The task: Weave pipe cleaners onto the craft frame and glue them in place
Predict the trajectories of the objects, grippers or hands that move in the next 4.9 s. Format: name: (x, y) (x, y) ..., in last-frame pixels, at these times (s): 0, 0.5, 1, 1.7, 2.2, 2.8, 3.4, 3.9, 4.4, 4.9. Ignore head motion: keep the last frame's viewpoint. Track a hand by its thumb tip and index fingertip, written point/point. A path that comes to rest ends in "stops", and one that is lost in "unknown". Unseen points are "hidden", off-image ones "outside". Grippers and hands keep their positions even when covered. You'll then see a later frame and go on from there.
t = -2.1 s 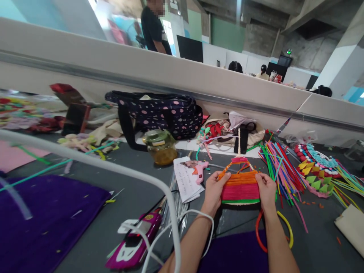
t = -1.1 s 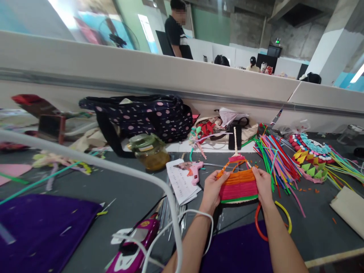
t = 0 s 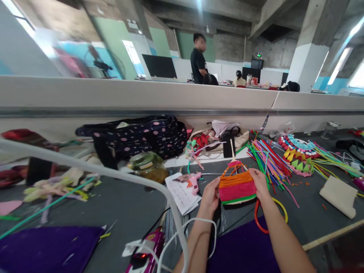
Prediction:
pipe-cleaner woven fan frame: (237, 184) (237, 183) (235, 185) (227, 176) (225, 179) (231, 188) (240, 197) (238, 199) (235, 198) (237, 204)
scissors with red and yellow handles: (268, 205) (268, 205) (268, 205) (262, 199) (274, 204) (267, 188) (284, 198) (278, 202) (284, 209) (270, 198)
left hand: (222, 178)/(224, 177) (221, 180)/(223, 177) (222, 180)/(221, 178) (211, 178)/(210, 177) (210, 176)/(210, 177) (215, 181)/(215, 181) (224, 187)/(226, 185) (231, 177)/(232, 181) (229, 175)/(230, 178) (233, 180)/(234, 182)
right hand: (250, 170)/(249, 170) (251, 170)/(249, 170) (250, 168)/(246, 169) (266, 213)/(264, 195) (281, 216)/(275, 199) (270, 186)/(268, 181) (255, 188)/(250, 182) (276, 205)/(273, 196) (297, 220)/(289, 203) (276, 215)/(272, 189)

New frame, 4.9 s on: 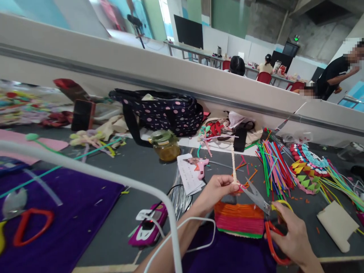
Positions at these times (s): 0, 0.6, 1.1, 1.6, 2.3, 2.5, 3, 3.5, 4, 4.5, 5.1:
pipe-cleaner woven fan frame: (239, 214) (238, 215) (240, 217) (242, 217) (242, 219) (241, 217) (237, 194) (238, 185) (236, 198) (238, 201) (238, 184)
scissors with red and yellow handles: (270, 214) (268, 214) (270, 212) (270, 211) (268, 215) (266, 212) (278, 194) (276, 190) (262, 196) (264, 199) (275, 194)
left hand: (240, 188)/(240, 189) (241, 188)/(242, 190) (242, 189)/(240, 191) (244, 189)/(240, 192) (244, 191)/(242, 193) (243, 189)/(242, 191) (233, 172)/(232, 172) (231, 168)/(230, 166) (236, 182)/(237, 178) (240, 185)/(241, 182) (227, 167)/(225, 166)
right hand: (271, 231)/(274, 204) (269, 229)/(271, 204) (271, 229)/(272, 203) (272, 228)/(272, 202) (269, 229)/(267, 203) (267, 224)/(264, 200) (280, 203)/(270, 191) (269, 193)/(273, 183) (257, 201)/(259, 186) (258, 204)/(261, 192) (266, 192)/(269, 188)

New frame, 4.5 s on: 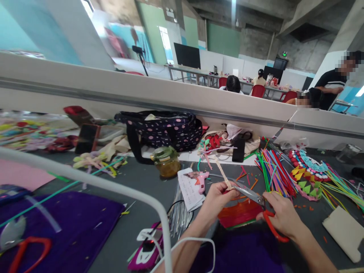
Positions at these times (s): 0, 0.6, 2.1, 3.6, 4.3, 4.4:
pipe-cleaner woven fan frame: (239, 210) (239, 194) (222, 161) (216, 169) (220, 165) (220, 165)
scissors with red and yellow handles: (265, 207) (276, 201) (280, 188) (250, 194) (261, 207) (262, 208)
left hand: (241, 193)/(241, 191) (227, 178)/(225, 177) (231, 183)/(232, 183) (236, 187)/(237, 189) (232, 185)/(231, 186) (232, 185)/(231, 186)
right hand: (260, 213)/(262, 200) (267, 199)/(270, 195) (270, 186)/(273, 180) (251, 198)/(249, 191) (261, 211)/(260, 205) (262, 213)/(261, 207)

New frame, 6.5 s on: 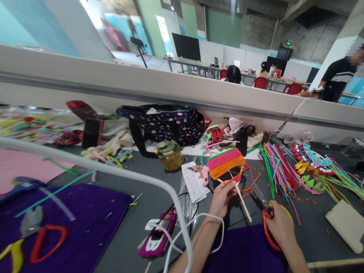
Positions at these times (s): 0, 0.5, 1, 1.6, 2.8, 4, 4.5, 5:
pipe-cleaner woven fan frame: (227, 167) (231, 165) (235, 169) (235, 170) (224, 167) (234, 167) (236, 167) (237, 168)
scissors with red and yellow handles: (267, 210) (272, 219) (273, 218) (273, 218) (275, 218) (280, 219) stops
left hand: (236, 182)/(235, 184) (235, 186)/(234, 187) (237, 188)/(238, 189) (236, 186)/(238, 186) (226, 183)/(225, 178) (237, 191)/(234, 181) (238, 190)/(236, 183) (235, 187)/(233, 182)
right hand: (269, 213)/(268, 209) (269, 213)/(270, 206) (239, 184)/(240, 185) (240, 185)/(240, 186) (279, 230)/(283, 213) (241, 182)/(242, 185) (240, 184)/(241, 183) (238, 185)/(238, 184)

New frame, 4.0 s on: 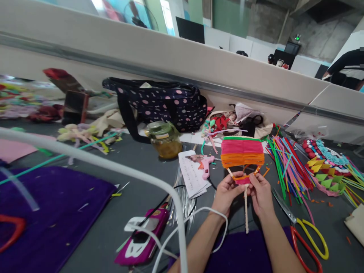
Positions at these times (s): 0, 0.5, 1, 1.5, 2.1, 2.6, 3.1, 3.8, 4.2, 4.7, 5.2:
pipe-cleaner woven fan frame: (243, 158) (245, 158) (246, 159) (245, 160) (245, 160) (247, 160) (250, 160) (249, 160) (248, 161) (250, 161) (251, 160)
left hand: (247, 186)/(242, 174) (247, 186)/(244, 177) (243, 182)/(240, 176) (242, 182)/(239, 178) (240, 181)/(237, 177) (242, 183)/(237, 176) (234, 176)/(235, 175) (236, 178)/(236, 178) (237, 178)/(236, 180) (242, 181)/(241, 179) (244, 184)/(242, 179)

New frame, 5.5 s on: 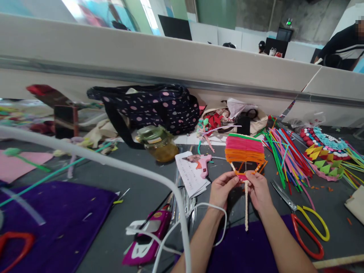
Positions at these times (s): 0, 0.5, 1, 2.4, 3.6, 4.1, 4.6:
pipe-cleaner woven fan frame: (245, 155) (246, 155) (245, 155) (242, 157) (243, 172) (241, 173) (243, 176)
left hand: (240, 179)/(238, 174) (239, 179)/(237, 174) (238, 176)/(237, 173) (242, 180)/(237, 173) (229, 171)/(229, 167) (231, 174)/(226, 165) (234, 175)/(229, 166)
right hand: (246, 173)/(246, 175) (246, 173)/(246, 175) (247, 173)/(246, 175) (245, 173)/(243, 177) (257, 168)/(256, 171) (260, 167)/(259, 172) (264, 166)/(261, 170)

